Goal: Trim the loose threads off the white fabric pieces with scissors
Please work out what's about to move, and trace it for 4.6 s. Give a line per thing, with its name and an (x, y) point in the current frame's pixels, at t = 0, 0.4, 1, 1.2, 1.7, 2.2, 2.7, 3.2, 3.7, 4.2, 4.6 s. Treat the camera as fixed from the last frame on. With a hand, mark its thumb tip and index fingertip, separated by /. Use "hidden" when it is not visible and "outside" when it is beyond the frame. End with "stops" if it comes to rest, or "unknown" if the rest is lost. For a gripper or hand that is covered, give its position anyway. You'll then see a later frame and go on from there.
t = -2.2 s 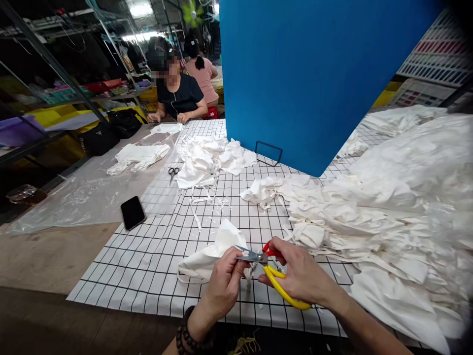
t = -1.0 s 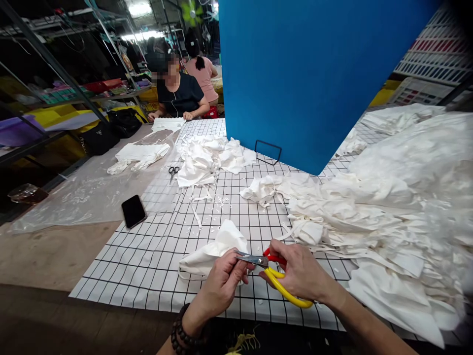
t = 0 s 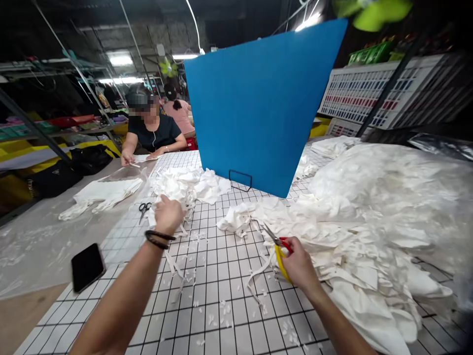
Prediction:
red and yellow scissors: (279, 246) (249, 220) (314, 262) (272, 340) (287, 329) (319, 256) (319, 233) (237, 247) (265, 280) (290, 284) (280, 308)
white fabric piece with straps: (157, 216) (174, 213) stops
white fabric piece with straps: (238, 219) (237, 215) (235, 236) stops
white fabric piece with straps: hidden hidden (280, 252) (287, 261) (290, 267) (291, 267) (292, 260) (237, 269) (241, 260) (246, 261) (245, 265)
left hand: (188, 206)/(181, 203) (236, 226)/(238, 221) (261, 251)/(266, 281) (276, 263)/(279, 275) (274, 322)/(268, 306) (266, 331)/(270, 315) (261, 307)/(267, 304) (253, 306)/(266, 318) (244, 299)/(253, 310) (250, 286)/(259, 293) (255, 298)/(261, 308)
right hand: (279, 250)/(281, 244) (250, 223)/(254, 220) (289, 268)/(296, 259) (273, 351)/(273, 328) (286, 330)/(283, 318) (311, 261)/(320, 258) (312, 243)/(323, 233) (239, 253)/(243, 246) (254, 284)/(262, 273) (273, 294)/(285, 284) (271, 328)/(282, 305)

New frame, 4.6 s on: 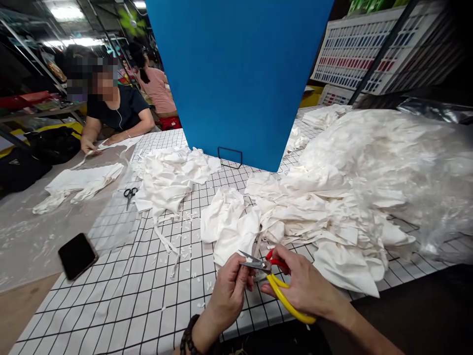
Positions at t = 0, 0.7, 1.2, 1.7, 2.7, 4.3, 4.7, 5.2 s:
red and yellow scissors: (271, 271) (270, 276) (269, 278) (281, 236) (299, 183) (241, 254) (259, 264) (255, 268)
white fabric piece with straps: (238, 238) (237, 239) (237, 239) (237, 238) (220, 252) (202, 256) stops
left hand: (248, 265)/(254, 273) (247, 269)/(253, 279) (244, 271)/(253, 279) (223, 270)/(231, 282) (165, 276)/(165, 294) unknown
right hand: (263, 289)/(274, 268) (265, 290)/(278, 277) (266, 284)/(276, 275) (273, 241)/(278, 233) (294, 195)/(300, 187) (229, 262)/(242, 249) (256, 279)/(263, 259) (248, 288)/(260, 266)

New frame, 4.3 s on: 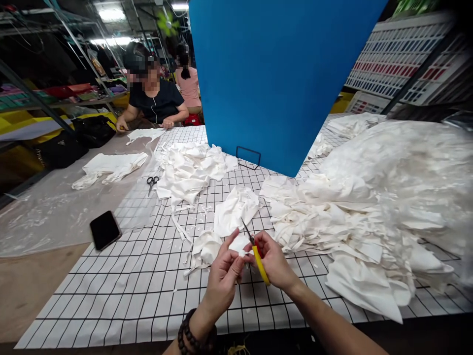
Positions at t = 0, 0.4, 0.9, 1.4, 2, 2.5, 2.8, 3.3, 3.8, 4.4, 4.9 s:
red and yellow scissors: (256, 250) (273, 264) (269, 267) (269, 270) (269, 273) (310, 248) (298, 249) (285, 223) (265, 200) (335, 212) (306, 236)
white fabric piece with straps: (235, 209) (235, 209) (235, 209) (235, 209) (235, 209) (235, 209) (235, 209) (242, 205) (233, 217) (236, 231) (238, 236)
white fabric piece with straps: (216, 248) (219, 248) (219, 248) (219, 249) (219, 249) (195, 209) (187, 180) stops
right hand: (244, 256)/(257, 246) (269, 277)/(277, 260) (260, 284)/(274, 265) (262, 283)/(277, 270) (260, 283)/(277, 272) (293, 247)/(305, 243) (288, 247)/(297, 246) (279, 224)/(285, 226) (263, 202)/(270, 201) (311, 221)/(318, 215) (294, 240)/(304, 238)

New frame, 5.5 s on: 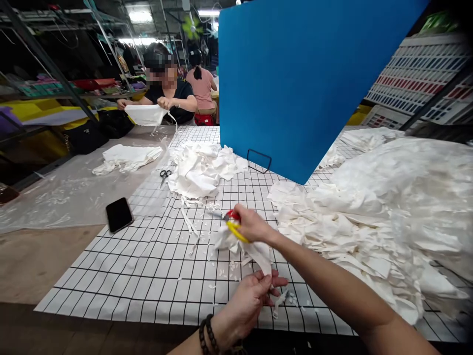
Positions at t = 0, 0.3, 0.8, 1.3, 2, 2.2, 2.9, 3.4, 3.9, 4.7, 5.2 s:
red and yellow scissors: (231, 222) (288, 183) (275, 236) (286, 255) (280, 262) (280, 264) (291, 264) (253, 240) (273, 234) (286, 243) (277, 247)
white fabric piece with straps: (242, 245) (249, 218) (248, 223) (250, 222) (252, 223) (252, 224) (251, 226) (251, 234) (254, 229) (258, 238) (257, 234)
left hand: (273, 271)/(278, 274) (253, 252)/(259, 255) (255, 249)/(258, 253) (256, 249)/(261, 254) (260, 256)/(264, 264) (261, 256)/(264, 266) (265, 266)/(271, 275) (229, 235)/(226, 231) (246, 237)/(241, 240) (256, 266)/(259, 271) (260, 260)/(262, 266)
right hand: (234, 226)/(236, 219) (281, 193)/(288, 186) (259, 245)/(270, 235) (277, 267)/(287, 252) (273, 274)/(283, 259) (273, 273)/(286, 262) (278, 266)/(293, 261) (252, 251)/(260, 243) (271, 239)/(275, 231) (293, 248)/(291, 240) (261, 256)/(272, 248)

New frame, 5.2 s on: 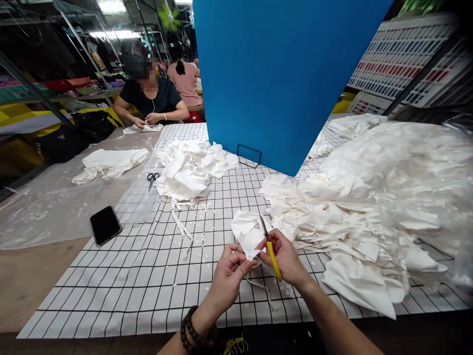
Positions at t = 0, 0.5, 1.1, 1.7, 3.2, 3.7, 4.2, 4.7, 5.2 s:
red and yellow scissors: (269, 244) (278, 258) (272, 264) (271, 265) (292, 235) (306, 242) (329, 252) (345, 269) (339, 268)
white fabric piece with straps: (249, 233) (251, 233) (252, 235) (252, 235) (190, 172) hidden hidden hidden hidden
white fabric piece with straps: hidden hidden hidden hidden (279, 226) (294, 236) (311, 241) (321, 235) (314, 236)
left hand: (252, 260)/(255, 266) (249, 251)/(253, 260) (252, 256)/(257, 265) (251, 257)/(256, 267) (276, 223)/(276, 224) (301, 240)/(296, 242) (313, 241)/(308, 246) (319, 234)/(315, 240) (312, 231)/(308, 241)
right hand: (254, 255)/(264, 246) (272, 270)/(281, 257) (264, 280)/(277, 263) (265, 276)/(279, 265) (289, 236)/(291, 230) (298, 241)/(307, 234) (319, 249)/(329, 245) (333, 266)/(346, 269) (332, 269)/(343, 271)

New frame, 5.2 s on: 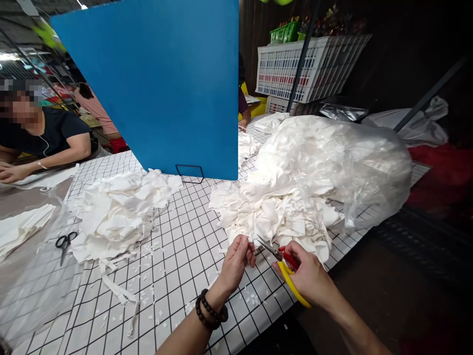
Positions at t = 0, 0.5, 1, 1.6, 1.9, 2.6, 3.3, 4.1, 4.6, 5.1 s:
red and yellow scissors: (282, 259) (278, 262) (275, 262) (275, 264) (274, 264) (269, 244) (288, 202) (245, 225) (270, 255) (250, 257)
white fabric piece with straps: (253, 242) (253, 245) (252, 245) (252, 246) (251, 245) (241, 242) (222, 246) (159, 288) (173, 278) (187, 275)
left hand: (249, 238)/(251, 248) (254, 245)/(256, 249) (253, 247)/(257, 252) (252, 250)/(255, 256) (252, 250)/(254, 257) (218, 241)/(220, 243) (129, 256)/(135, 263) (211, 259)/(239, 258) (215, 257)/(224, 257) (228, 282)/(228, 286)
right hand: (277, 264)/(285, 261) (273, 267)/(282, 259) (279, 268)/(281, 260) (277, 269)/(284, 264) (273, 268)/(282, 265) (257, 247)/(268, 242) (267, 210)/(275, 207) (230, 243)/(231, 236) (254, 276)/(254, 263) (243, 267)/(251, 254)

